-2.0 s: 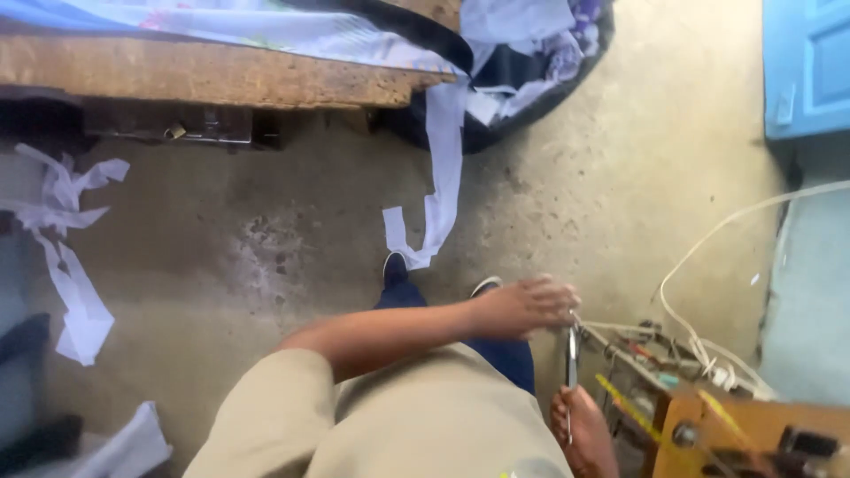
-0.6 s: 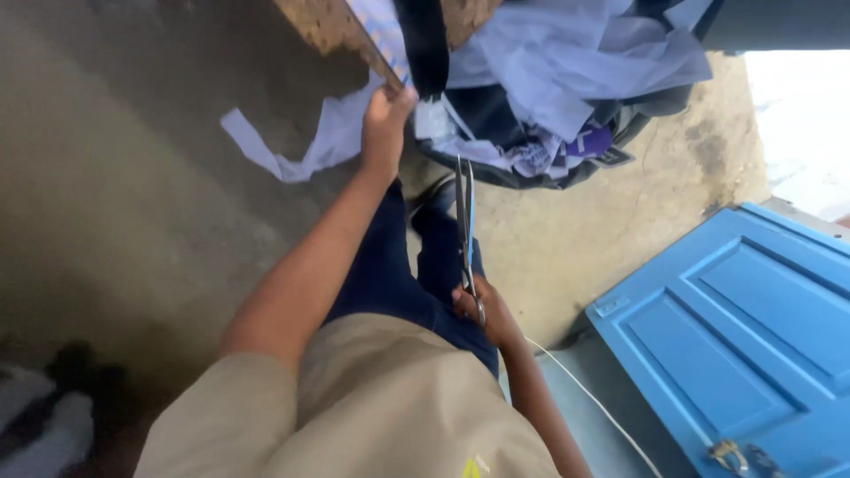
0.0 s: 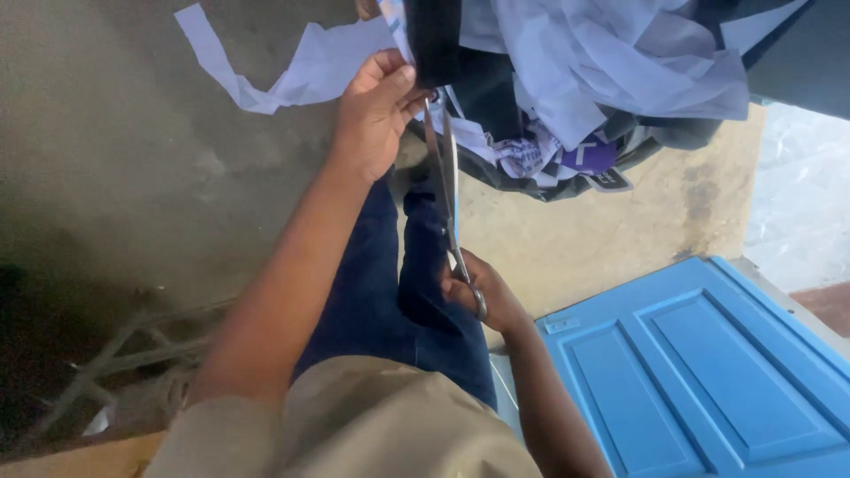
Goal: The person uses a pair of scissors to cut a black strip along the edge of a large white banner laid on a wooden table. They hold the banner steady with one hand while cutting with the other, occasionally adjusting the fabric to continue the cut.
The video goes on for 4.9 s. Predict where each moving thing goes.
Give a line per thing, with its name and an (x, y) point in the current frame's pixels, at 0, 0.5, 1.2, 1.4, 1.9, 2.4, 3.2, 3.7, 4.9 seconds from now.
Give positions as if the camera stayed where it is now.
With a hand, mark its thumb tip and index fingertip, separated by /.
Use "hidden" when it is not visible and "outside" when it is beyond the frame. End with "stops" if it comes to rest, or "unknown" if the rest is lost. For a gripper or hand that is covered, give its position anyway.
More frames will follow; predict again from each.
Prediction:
large metal scissors: (450, 212) (450, 197) (449, 181) (449, 178) (446, 176) (437, 181) (432, 180) stops
white printed banner with black edge: (422, 33) (429, 22) (420, 8) (420, 5) (422, 11) (416, 12) (426, 23) (430, 16) (431, 15)
left hand: (408, 69)/(402, 65) (418, 71)/(418, 50) (416, 69)/(421, 44) (416, 71)/(421, 46) (415, 73)/(420, 52) (422, 99)/(414, 95) (413, 106)/(418, 110) (418, 110)/(421, 112) (419, 117)/(425, 116)
right hand: (444, 283)/(447, 286) (443, 269)/(445, 271) (442, 250)/(445, 253) (439, 249)/(444, 250) (434, 242)/(444, 251) (426, 246)/(432, 254) (420, 248)/(426, 254) (415, 247)/(420, 255) (409, 245)/(412, 254)

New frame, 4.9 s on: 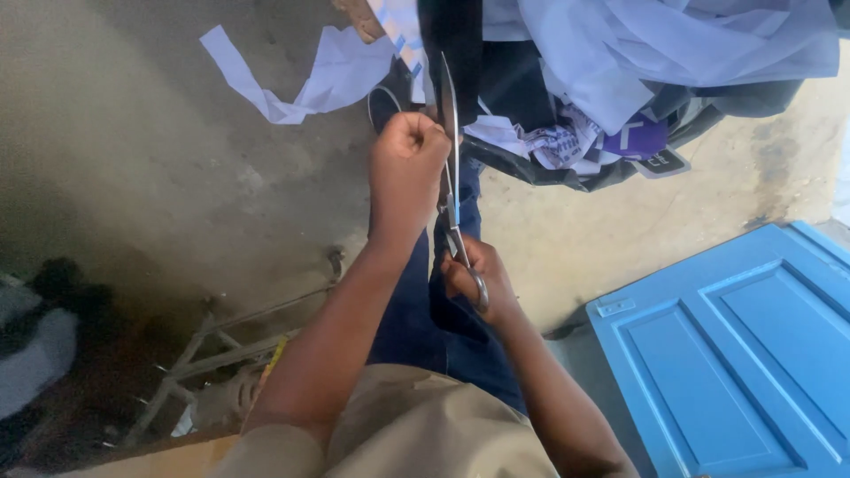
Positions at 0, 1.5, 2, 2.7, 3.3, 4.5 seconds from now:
large metal scissors: (454, 189) (448, 187) (447, 167) (447, 144) (452, 124) (453, 132)
white printed banner with black edge: (432, 48) (431, 43) (429, 34) (421, 24) (422, 20) (413, 19)
left hand: (436, 136)/(442, 135) (439, 143)/(441, 145) (429, 152)/(429, 152) (419, 152)/(419, 154) (419, 160)/(420, 161) (406, 79)/(401, 75)
right hand: (439, 265)/(443, 273) (438, 261)/(442, 271) (439, 246)/(444, 252) (436, 227)/(441, 232) (441, 211)/(447, 215) (443, 217)/(448, 221)

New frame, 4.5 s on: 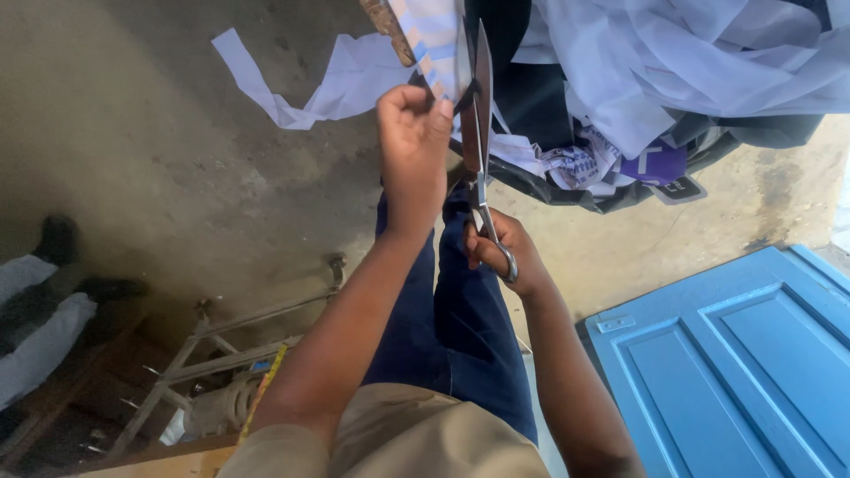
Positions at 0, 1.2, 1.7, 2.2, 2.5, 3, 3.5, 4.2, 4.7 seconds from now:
large metal scissors: (481, 157) (480, 163) (478, 161) (477, 156) (477, 152) (478, 134) (478, 131) (482, 117) (484, 107)
white printed banner with black edge: (454, 48) (463, 55) (460, 52) (458, 46) (458, 42) (454, 41) (451, 39) (449, 36) (447, 31)
left hand: (443, 106)/(437, 101) (452, 117)/(449, 131) (455, 128)/(456, 133) (455, 134)/(455, 139) (455, 137)/(454, 141) (455, 143)/(453, 145) (451, 148)/(450, 150) stops
right hand: (467, 241)/(471, 244) (475, 251)/(475, 247) (468, 236)/(474, 243) (463, 232)/(471, 242) (463, 229)/(470, 238) (462, 217)/(470, 228) (462, 216)/(469, 226) (463, 203)/(470, 212) (465, 191)/(474, 204)

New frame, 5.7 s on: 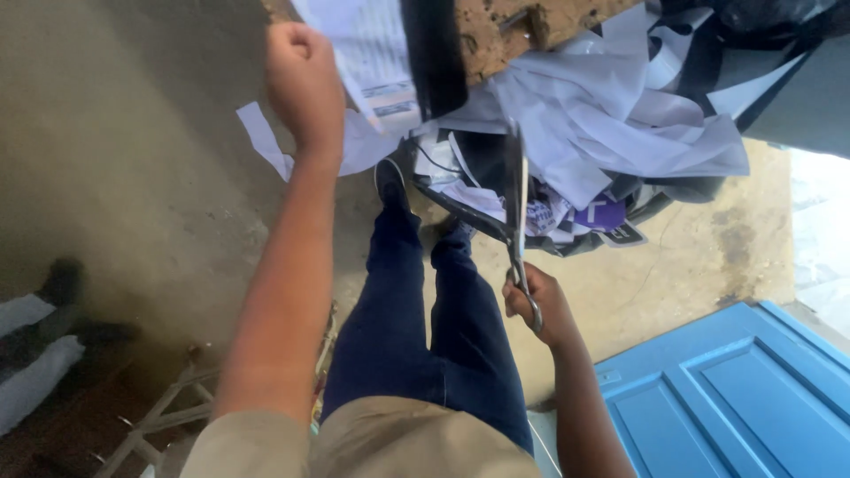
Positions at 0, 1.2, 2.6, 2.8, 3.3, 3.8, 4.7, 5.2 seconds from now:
large metal scissors: (518, 226) (463, 217) (445, 166) (443, 167) (441, 143) (438, 115) (435, 85) (431, 52)
white printed banner with black edge: (388, 56) (361, 11) (360, 10) (361, 8) outside outside outside outside
left hand: (306, 38)/(317, 50) (409, 91)/(405, 86) (412, 91)/(407, 88) (412, 93)/(407, 89) (408, 93)/(404, 90) (404, 95)/(399, 92) (397, 96)/(392, 94) (391, 93)/(389, 94)
right hand: (507, 291)/(509, 295) (456, 279)/(463, 281) (428, 224)/(436, 234) (429, 223)/(436, 237) (427, 207)/(433, 219) (423, 184)/(429, 195) (420, 153)/(425, 165) (415, 128)/(423, 143)

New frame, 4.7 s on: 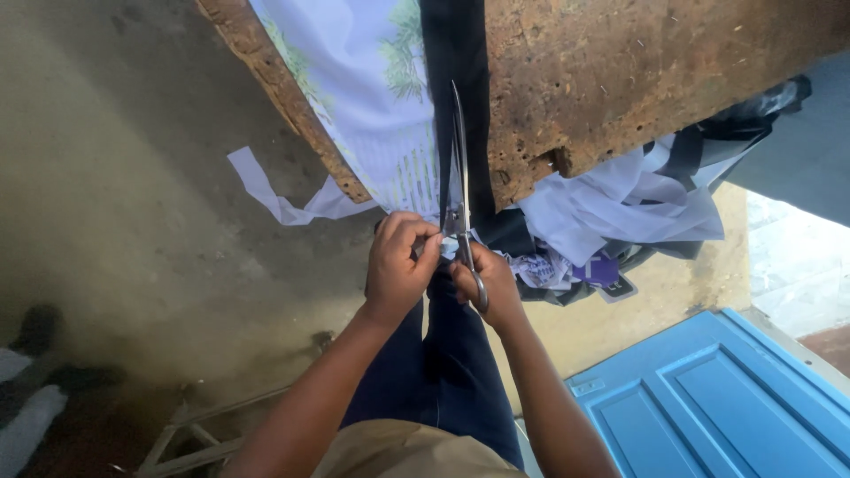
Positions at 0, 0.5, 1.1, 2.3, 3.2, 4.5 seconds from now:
large metal scissors: (462, 202) (463, 181) (463, 157) (461, 104) (458, 61) outside
white printed banner with black edge: (382, 98) (383, 90) (378, 89) (373, 61) (364, 44) (359, 9)
left hand: (438, 231)/(435, 231) (434, 231)/(433, 233) (432, 233)/(430, 233) (431, 239)/(426, 239) (417, 247)/(416, 247) (400, 256)/(399, 257)
right hand: (452, 263)/(456, 272) (450, 248)/(457, 259) (452, 232)/(457, 244) (453, 183)/(458, 199) (448, 149)/(455, 163) (448, 82)/(455, 95)

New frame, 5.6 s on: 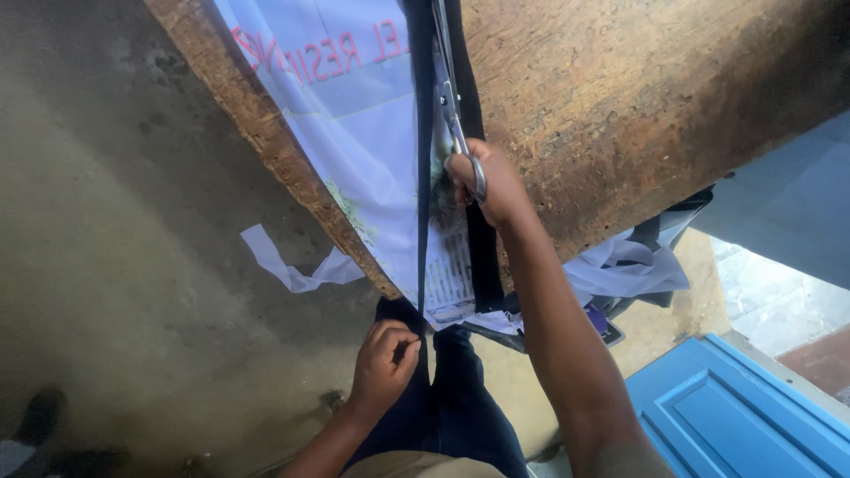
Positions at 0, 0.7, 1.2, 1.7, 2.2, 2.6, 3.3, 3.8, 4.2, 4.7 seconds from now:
large metal scissors: (450, 96) (446, 74) (442, 51) (480, 116) (552, 272) (524, 260) (517, 358) (525, 342) (466, 307) (459, 277)
white printed banner with black edge: (372, 135) (366, 129) (363, 122) (372, 138) (380, 160) (387, 169) (405, 255) (388, 226) (334, 145) (335, 122)
left hand: (416, 342)/(414, 342) (406, 345)/(405, 343) (401, 343)/(400, 345) (290, 298)/(292, 300) (250, 210)/(228, 189) (346, 194)/(338, 185) (410, 375)/(409, 369) (408, 269)/(399, 254) (422, 219)/(412, 196) (424, 212)/(417, 212)
right hand: (450, 165)/(455, 170) (445, 144)/(451, 151) (442, 123)/(446, 128) (482, 195)/(494, 207) (508, 309)/(517, 303) (485, 304)/(497, 301) (503, 397)/(510, 395) (504, 389)/(511, 394) (459, 361)/(467, 357) (455, 325)/(462, 328)

